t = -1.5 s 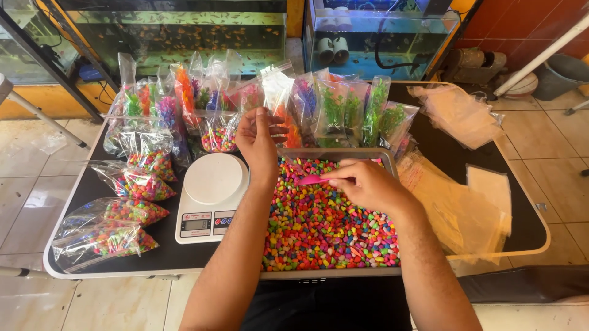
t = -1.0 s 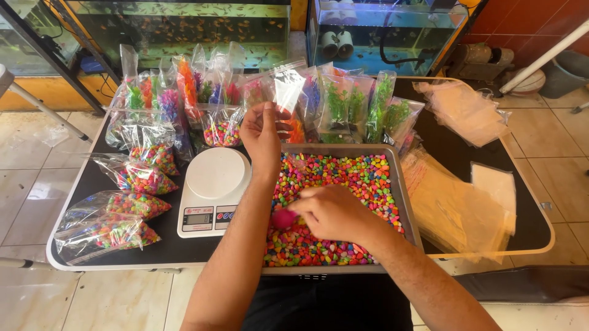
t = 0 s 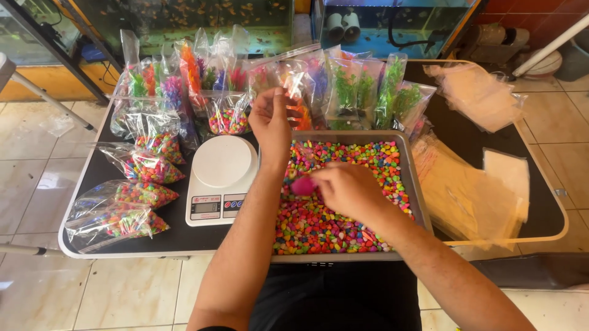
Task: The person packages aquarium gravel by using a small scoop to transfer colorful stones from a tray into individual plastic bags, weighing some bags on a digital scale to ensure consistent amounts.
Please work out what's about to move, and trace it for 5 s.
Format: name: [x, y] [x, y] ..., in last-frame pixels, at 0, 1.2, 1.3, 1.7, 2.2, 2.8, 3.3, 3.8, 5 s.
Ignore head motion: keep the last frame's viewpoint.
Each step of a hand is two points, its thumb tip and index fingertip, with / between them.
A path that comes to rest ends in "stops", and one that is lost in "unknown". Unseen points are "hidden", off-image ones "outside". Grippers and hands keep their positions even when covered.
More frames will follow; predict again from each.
small pink plastic scoop: [307, 185] [354, 199] [363, 185] [371, 171] [393, 171] [343, 192] [347, 190] [374, 122] [375, 131]
clear plastic zip bag: [294, 85] [323, 102] [326, 102] [325, 101] [315, 100] [305, 96] [312, 100] [328, 156] [328, 157]
left hand: [278, 90]/[285, 90] [306, 97]/[312, 102] [307, 98]/[313, 102] [307, 98]/[313, 103] [298, 92]/[308, 97] [285, 88]/[294, 99] [304, 97]/[308, 100] [339, 118]/[342, 120] [341, 116]/[351, 125]
right hand: [323, 184]/[313, 184] [375, 205]/[358, 198] [386, 193]/[364, 181] [386, 193]/[378, 193] [404, 172]/[403, 178] [347, 194]/[346, 206] [358, 187]/[349, 198] [389, 116]/[380, 130] [379, 132]/[371, 138]

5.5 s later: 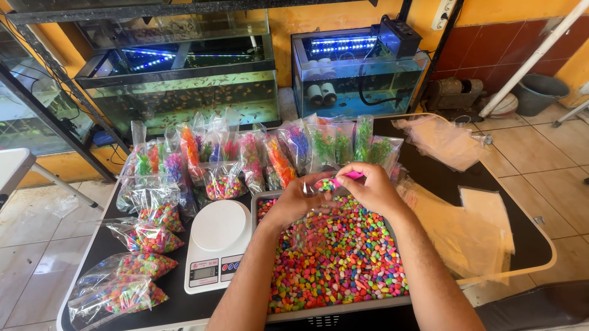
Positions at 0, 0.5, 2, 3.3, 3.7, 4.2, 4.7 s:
small pink plastic scoop: [338, 181] [333, 178] [373, 172] [322, 209] [338, 211] [339, 216] [319, 232]
clear plastic zip bag: [315, 213] [314, 212] [331, 181] [316, 173] [309, 172] [310, 173] [314, 171]
left hand: [334, 197]/[331, 176] [329, 192]/[328, 170] [317, 173]/[324, 174] [298, 162]/[301, 163] [298, 163]/[301, 165] [301, 163]/[304, 164] [307, 167]/[311, 165]
right hand: [340, 177]/[334, 174] [335, 179]/[333, 172] [347, 169]/[348, 168] [321, 206]/[316, 211] [336, 204]/[335, 213] [337, 208]/[341, 217] [314, 235]/[320, 242]

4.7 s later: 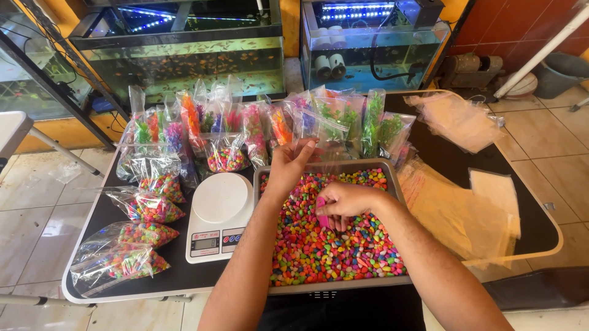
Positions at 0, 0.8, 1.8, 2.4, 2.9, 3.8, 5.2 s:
small pink plastic scoop: [322, 210] [362, 172] [371, 143] [357, 149] [372, 142] [353, 149] [413, 193]
clear plastic zip bag: [320, 147] [329, 174] [337, 180] [335, 181] [335, 181] [330, 182] [348, 184]
left hand: [314, 142]/[318, 140] [325, 153]/[331, 162] [337, 158]/[342, 159] [336, 161]/[336, 162] [331, 160]/[342, 160] [329, 151]/[338, 150] [337, 185]/[340, 153]
right hand: [317, 212]/[323, 220] [368, 152]/[359, 155] [388, 133]/[382, 131] [373, 137]/[366, 136] [390, 130]/[383, 131] [358, 138]/[349, 137] [425, 181]/[418, 183]

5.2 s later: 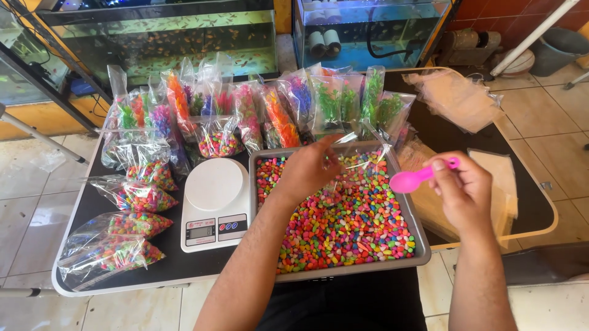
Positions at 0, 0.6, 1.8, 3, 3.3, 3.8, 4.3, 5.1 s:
small pink plastic scoop: [421, 176] [390, 194] [357, 214] [383, 118] [376, 124] [369, 123] [343, 133] [393, 136]
clear plastic zip bag: [352, 167] [346, 154] [338, 156] [338, 165] [338, 167] [338, 163] [332, 169] [334, 152]
left hand: [340, 168]/[343, 134] [337, 143]/[331, 137] [332, 143]/[333, 141] [338, 152]/[338, 146] [334, 153]/[338, 143] [331, 142]/[339, 130] [317, 125]/[333, 132] [310, 127]/[329, 120]
right hand: [435, 163]/[426, 166] [396, 185]/[387, 193] [359, 208]/[352, 213] [401, 105]/[389, 104] [390, 111]/[382, 111] [383, 107]/[373, 110] [344, 123]/[335, 126] [412, 121]/[398, 120]

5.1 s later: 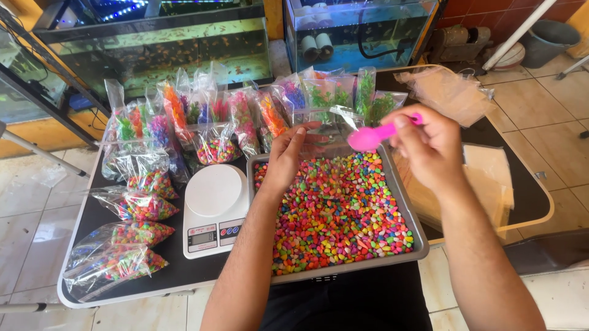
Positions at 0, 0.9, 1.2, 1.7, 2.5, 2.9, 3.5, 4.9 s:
small pink plastic scoop: [380, 133] [345, 207] [334, 208] [342, 203] [360, 113] [356, 129] [318, 120] [366, 143]
clear plastic zip bag: [326, 152] [332, 157] [332, 155] [332, 157] [332, 166] [330, 167] [318, 167] [322, 150]
left hand: [301, 129]/[319, 121] [319, 137]/[327, 138] [318, 137]/[327, 140] [320, 138]/[325, 143] [323, 146]/[329, 145] [318, 133]/[329, 131] [294, 127]/[309, 127] [282, 122]/[299, 120]
right hand: [396, 118]/[383, 117] [346, 199]/[340, 210] [334, 201]/[329, 210] [349, 189]/[343, 197] [370, 98]/[362, 103] [364, 113]/[357, 119] [310, 122]/[310, 135] [352, 154]/[347, 156]

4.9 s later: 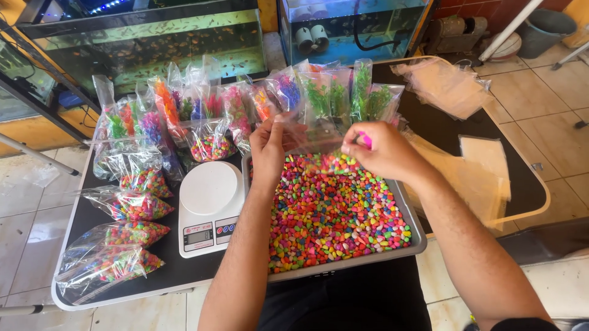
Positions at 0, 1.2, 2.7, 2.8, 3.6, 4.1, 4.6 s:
small pink plastic scoop: [364, 140] [374, 159] [340, 225] [321, 256] [357, 193] [327, 208] [341, 192]
clear plastic zip bag: [319, 147] [336, 142] [335, 144] [336, 144] stops
left hand: [279, 119]/[296, 116] [312, 130]/[318, 132] [314, 130]/[320, 134] [315, 130]/[320, 134] [316, 130]/[323, 134] [318, 131]/[322, 133] [319, 135]/[321, 133]
right hand: [350, 151]/[346, 153] [389, 176]/[384, 173] [363, 239]/[350, 235] [350, 262]/[331, 262] [370, 192]/[365, 202] [333, 207]/[327, 216] [357, 186]/[346, 189]

